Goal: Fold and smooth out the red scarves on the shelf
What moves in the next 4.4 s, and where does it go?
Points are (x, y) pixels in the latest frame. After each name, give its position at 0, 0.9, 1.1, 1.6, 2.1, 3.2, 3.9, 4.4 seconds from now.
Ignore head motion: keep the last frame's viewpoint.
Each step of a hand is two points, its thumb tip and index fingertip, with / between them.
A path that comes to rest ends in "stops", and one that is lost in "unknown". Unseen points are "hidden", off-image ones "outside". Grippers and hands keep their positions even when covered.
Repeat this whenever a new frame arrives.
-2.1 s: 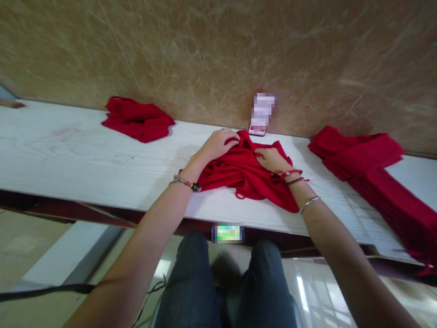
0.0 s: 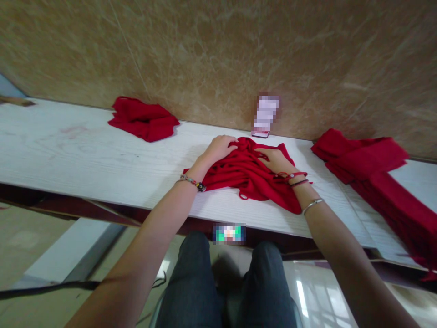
red fringed scarf: (247, 170) (248, 170) (248, 172) (247, 172) (248, 171) (253, 164) (253, 163) (255, 168)
left hand: (236, 147)/(238, 144) (232, 137)/(232, 135) (237, 148)/(240, 145) (233, 146)/(238, 145) (238, 147)/(240, 147) (230, 122)/(227, 138) (233, 127)/(230, 133) (230, 126)/(230, 130)
right hand: (257, 158)/(251, 153) (264, 147)/(258, 143) (258, 155)/(255, 151) (259, 155)/(254, 155) (258, 153)/(255, 153) (288, 132)/(276, 138) (287, 131)/(284, 129) unknown

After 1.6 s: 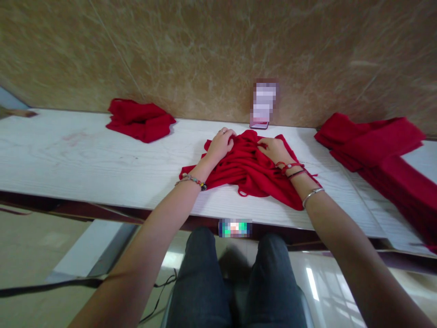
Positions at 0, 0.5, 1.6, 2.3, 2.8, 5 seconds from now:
red fringed scarf: (247, 166) (248, 165) (252, 158) (252, 157) (255, 162) (250, 167)
left hand: (231, 140)/(236, 139) (236, 141)/(238, 141) (224, 115)/(224, 133) (229, 121)/(226, 127) (225, 119)/(226, 124) (239, 148)/(243, 151)
right hand: (258, 148)/(254, 148) (257, 146)/(254, 146) (287, 121)/(275, 128) (286, 120)/(283, 118) unknown

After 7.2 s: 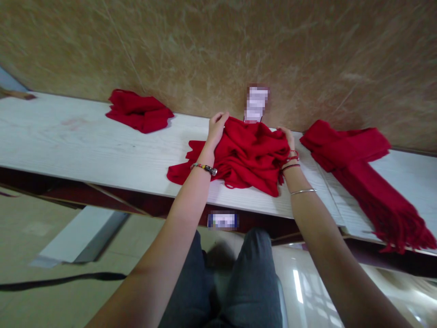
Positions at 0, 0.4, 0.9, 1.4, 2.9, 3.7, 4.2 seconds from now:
red fringed scarf: (244, 157) (241, 161) (241, 159) (240, 159) (228, 168) (226, 169) (230, 169)
left hand: (228, 114)/(228, 120) (238, 125)/(238, 122) (235, 131)/(235, 134) (216, 117)/(220, 128) (224, 131)/(220, 145) (233, 136)/(224, 149) (237, 131)/(241, 131)
right hand: (276, 126)/(268, 128) (255, 142)/(255, 138) (282, 127)/(277, 126) (269, 126)/(267, 126) (253, 148)/(253, 149) (269, 136)/(270, 135) (273, 128)/(277, 128)

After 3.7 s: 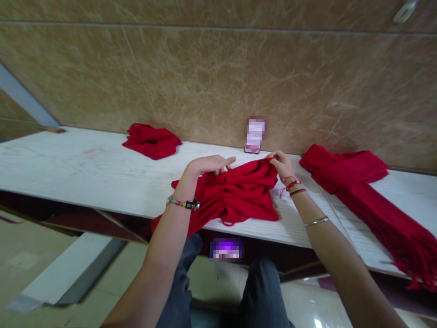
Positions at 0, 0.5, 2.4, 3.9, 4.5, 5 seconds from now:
red fringed scarf: (231, 193) (235, 192) (240, 176) (245, 162) (248, 175) (254, 172)
left hand: (237, 162)/(229, 173) (240, 156)/(244, 157) (223, 179)/(222, 162) (210, 149)/(213, 144) (234, 154)/(239, 149) (234, 174)/(236, 160)
right hand: (270, 160)/(271, 159) (274, 153)/(277, 153) (251, 176)/(246, 171) unknown

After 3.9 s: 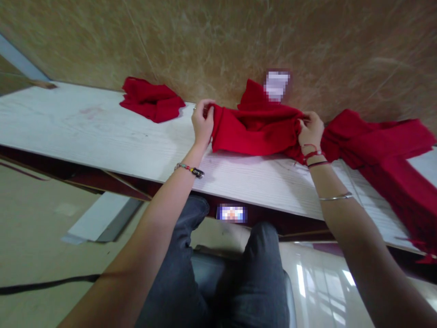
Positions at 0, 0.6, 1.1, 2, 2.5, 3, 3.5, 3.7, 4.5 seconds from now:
red fringed scarf: (256, 128) (259, 142) (265, 140) (262, 142) (258, 140) (259, 142) (240, 151) (239, 143) (225, 134)
left hand: (217, 109)/(220, 104) (245, 116)/(251, 110) (243, 142)/(246, 125) (259, 147)/(262, 142) (199, 116)/(206, 118) (237, 141)/(245, 137) (230, 149)/(226, 129) (227, 149)/(232, 118) unknown

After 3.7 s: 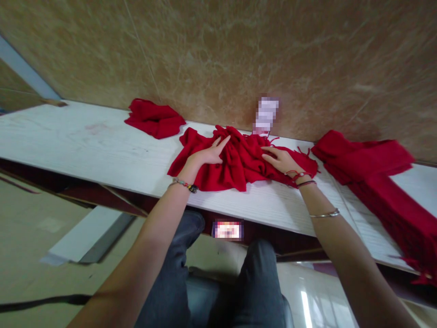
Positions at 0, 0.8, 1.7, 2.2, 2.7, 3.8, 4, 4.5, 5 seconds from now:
red fringed scarf: (236, 159) (222, 150) (206, 146) (207, 156) stops
right hand: (262, 156)/(259, 151) (264, 160)/(262, 155) (262, 159)/(261, 155) (260, 162)/(260, 155) (270, 160)/(266, 154) (258, 161)/(259, 147) (258, 162)/(254, 151) (255, 170)/(252, 172) (253, 167)/(251, 153)

